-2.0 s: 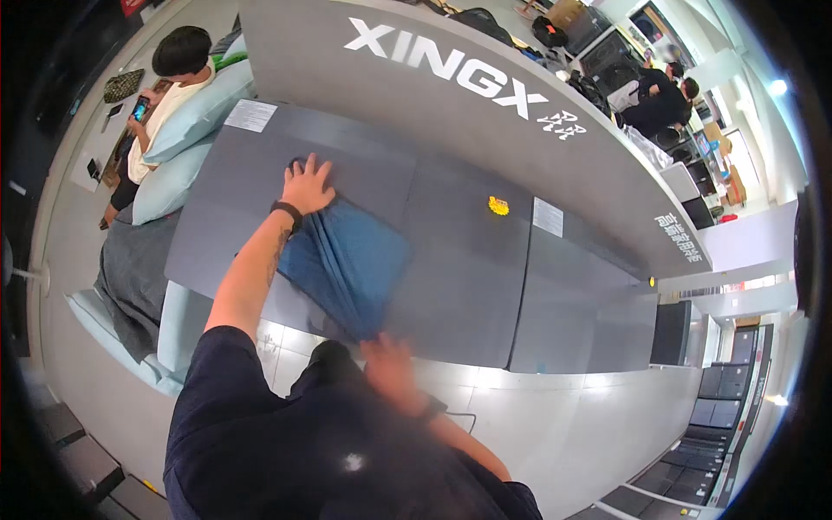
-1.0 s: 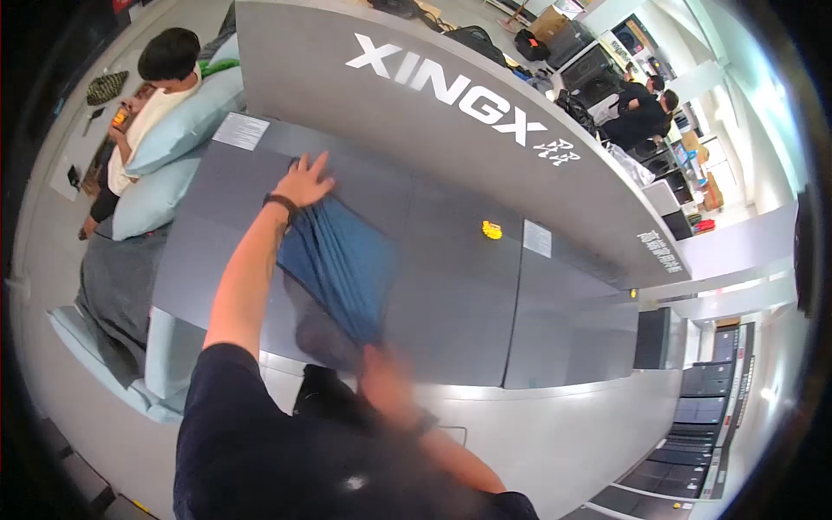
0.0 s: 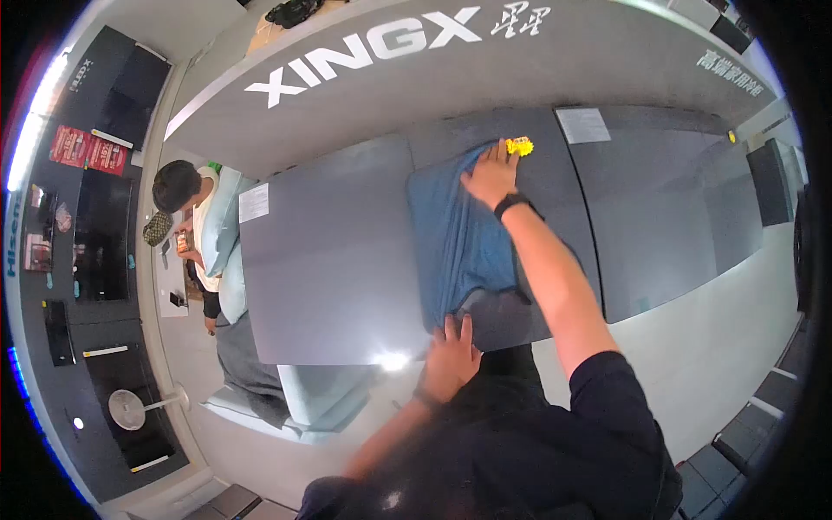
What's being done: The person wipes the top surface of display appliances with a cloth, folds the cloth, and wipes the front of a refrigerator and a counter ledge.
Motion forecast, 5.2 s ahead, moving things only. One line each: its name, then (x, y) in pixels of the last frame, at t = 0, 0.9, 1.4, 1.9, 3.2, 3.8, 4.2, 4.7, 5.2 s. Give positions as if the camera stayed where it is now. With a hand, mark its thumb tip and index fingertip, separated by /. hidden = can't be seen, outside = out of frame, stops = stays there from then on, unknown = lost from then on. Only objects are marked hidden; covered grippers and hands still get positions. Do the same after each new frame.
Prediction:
blue cleaning cloth: (460, 234) (475, 234) (480, 216) (472, 227) (485, 249) (460, 295) (429, 271) (461, 219) (457, 220)
left hand: (472, 346)/(465, 316) (471, 353)/(460, 341) (477, 331)/(467, 310) (460, 321)/(454, 303) (465, 324)/(457, 302) (425, 380)/(417, 359) (407, 362)/(390, 343) (455, 335)/(442, 307) (425, 312)/(415, 308)
right hand: (467, 175)/(488, 151) (500, 168)/(506, 144) (493, 150)/(492, 127) (459, 149)/(464, 143) (507, 232)/(511, 196) (494, 265)/(501, 230) (450, 194)/(458, 157) (452, 147)/(471, 114) (470, 181)/(464, 156)

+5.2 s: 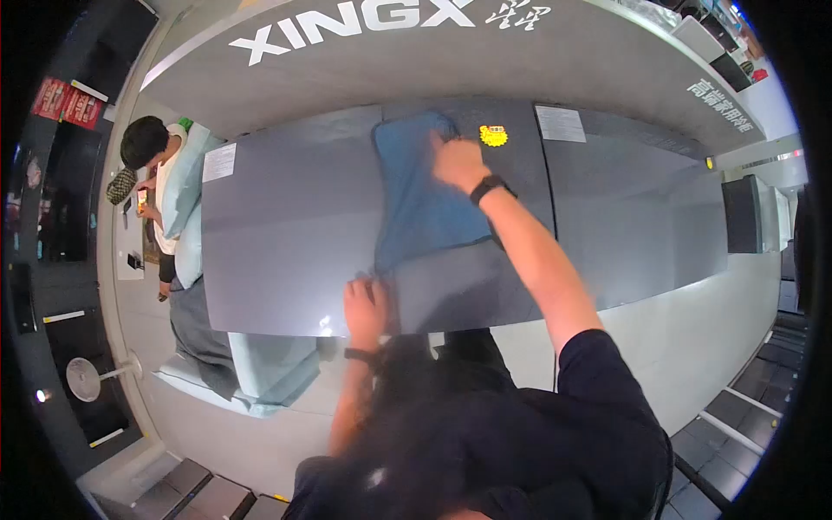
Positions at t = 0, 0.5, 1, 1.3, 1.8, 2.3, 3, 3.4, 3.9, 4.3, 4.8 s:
blue cleaning cloth: (422, 198) (428, 257) (399, 297) (402, 303) (433, 351) (439, 284) (455, 310) (447, 306) (448, 287) (454, 291) (466, 300)
left hand: (381, 286)/(371, 282) (365, 302)/(358, 295) (307, 328)/(303, 323) (312, 352)/(308, 345) (303, 346)/(309, 351) (337, 294)/(341, 288) (345, 337)/(347, 331) (343, 305)/(345, 304) (434, 330)/(432, 305) (436, 328)/(436, 315) (439, 283)/(440, 270)
right hand: (440, 160)/(437, 136) (490, 271)/(498, 244) (489, 282)/(495, 270) (490, 287)/(495, 281) (594, 287)/(594, 284) (545, 239)/(543, 230) (562, 309)/(561, 302) (568, 275)/(568, 267) (478, 315)/(474, 295) (482, 325)/(478, 308) (502, 275)/(502, 260)

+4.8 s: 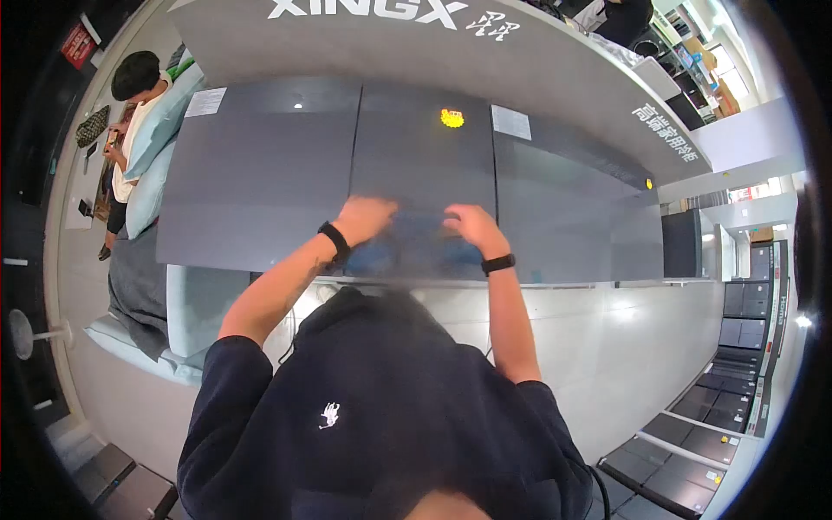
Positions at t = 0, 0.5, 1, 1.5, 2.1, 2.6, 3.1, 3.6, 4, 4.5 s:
blue cleaning cloth: (412, 243) (407, 212) (408, 222) (388, 227) (374, 206) (382, 178) (390, 159) (379, 180) (316, 220) (311, 218)
left hand: (390, 223)/(392, 212) (366, 225)/(374, 215) (366, 257)/(368, 223) (352, 278)/(355, 253) (335, 273)/(344, 249) (370, 255)/(364, 228) (365, 238)/(366, 214) (352, 262)/(343, 236) (253, 241)/(250, 229) (281, 216)/(259, 202)
right hand: (448, 223)/(448, 213) (442, 222)/(438, 211) (453, 241)/(460, 221) (426, 213)/(430, 190) (383, 160)/(392, 137) (391, 121)/(407, 105) (399, 99)/(416, 87) (387, 130)/(406, 114) (369, 229)/(384, 202) (355, 260)/(353, 232)

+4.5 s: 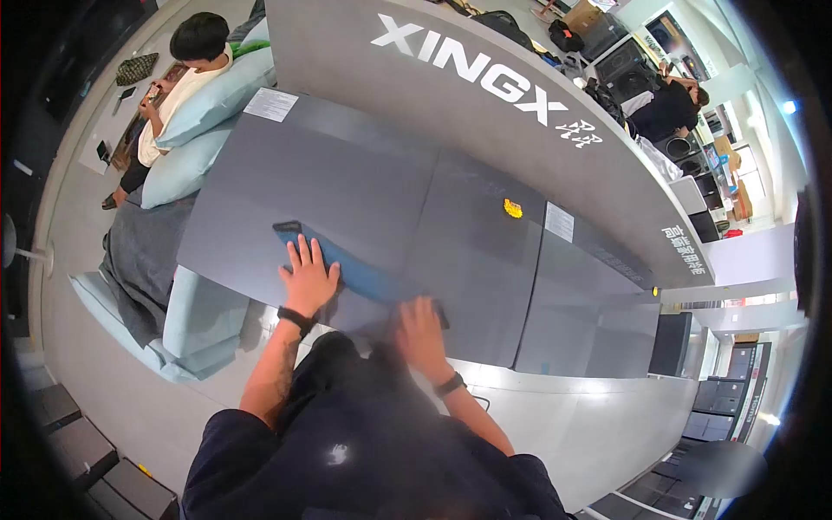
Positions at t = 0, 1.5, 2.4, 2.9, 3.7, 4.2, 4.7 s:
blue cleaning cloth: (365, 278) (366, 273) (362, 221) (363, 263) (355, 240) (362, 193) (367, 195)
left hand: (334, 266)/(311, 242) (346, 245)/(330, 219) (351, 183)/(344, 157) (346, 231)/(335, 206) (346, 198)/(341, 175) (360, 150)/(355, 130) (360, 158)/(348, 138)
right hand: (399, 330)/(404, 304) (391, 353)/(396, 327) (350, 294)/(362, 260) (369, 341)/(374, 312) (371, 333)/(366, 297) (350, 283)/(363, 243) (352, 281)/(362, 246)

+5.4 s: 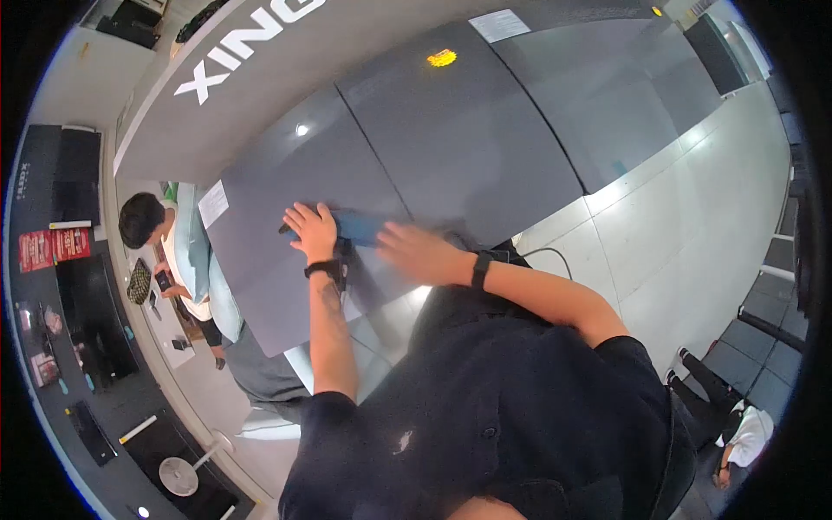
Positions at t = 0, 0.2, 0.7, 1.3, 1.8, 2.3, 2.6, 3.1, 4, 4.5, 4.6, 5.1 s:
blue cleaning cloth: (361, 229) (356, 224) (330, 197) (312, 178) (340, 224) (423, 263) (425, 253) (398, 183) (403, 192) (408, 184) (409, 183) (403, 174)
left hand: (322, 206)/(294, 206) (319, 197)/(290, 199) (295, 170)/(271, 170) (282, 145)/(261, 142) (315, 198)/(286, 191) (381, 256)/(347, 249) (384, 242)/(348, 241) (358, 175)/(323, 178) (404, 223)/(381, 198) (405, 225)/(388, 211) (410, 233)/(398, 221) (446, 244)/(418, 218)
right hand: (403, 267)/(383, 250) (396, 261)/(375, 240) (361, 239)/(342, 211) (344, 230)/(320, 202) (385, 283)/(359, 246) (474, 281)/(470, 253) (467, 252)/(460, 241) (436, 179)/(428, 170) (432, 204)/(430, 170) (439, 164)/(431, 134) (433, 169)/(424, 141) (384, 151)/(377, 119)

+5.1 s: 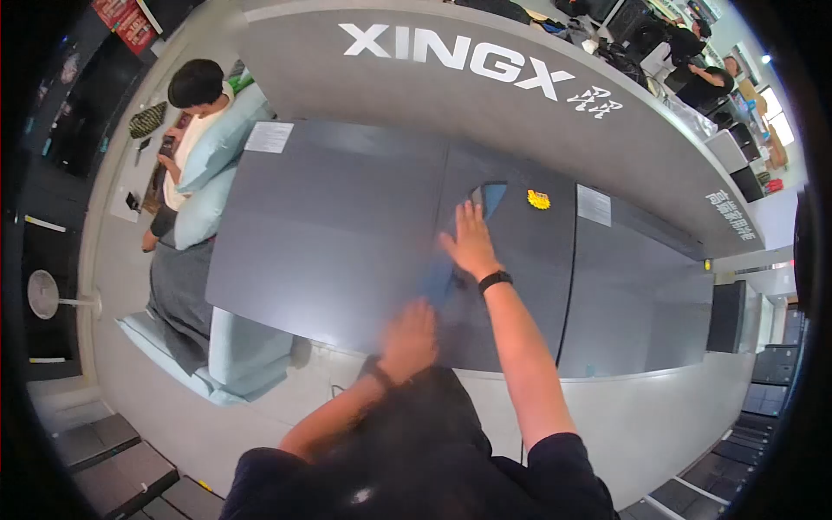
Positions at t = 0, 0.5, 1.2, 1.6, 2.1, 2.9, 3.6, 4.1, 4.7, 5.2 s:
blue cleaning cloth: (445, 266) (470, 231) (466, 234) (467, 225) (475, 214) (453, 317) (456, 263) (470, 223) (491, 210) (490, 214)
left hand: (432, 344)/(428, 309) (468, 307)/(460, 274) (448, 313)/(442, 280) (471, 289)/(468, 258) (472, 283)/(475, 250) (434, 382)/(447, 356) (458, 322)/(460, 292) (465, 274)/(471, 249) (477, 254)/(476, 219) (485, 265)/(477, 230)
right hand: (444, 236)/(460, 206) (475, 184)/(491, 162) (480, 188)/(498, 168) (479, 186)/(500, 171) (486, 174)/(505, 158) (463, 280)/(485, 256) (461, 218)/(479, 196) (478, 188)/(492, 168) (496, 187)/(518, 166) (493, 187)/(512, 167)

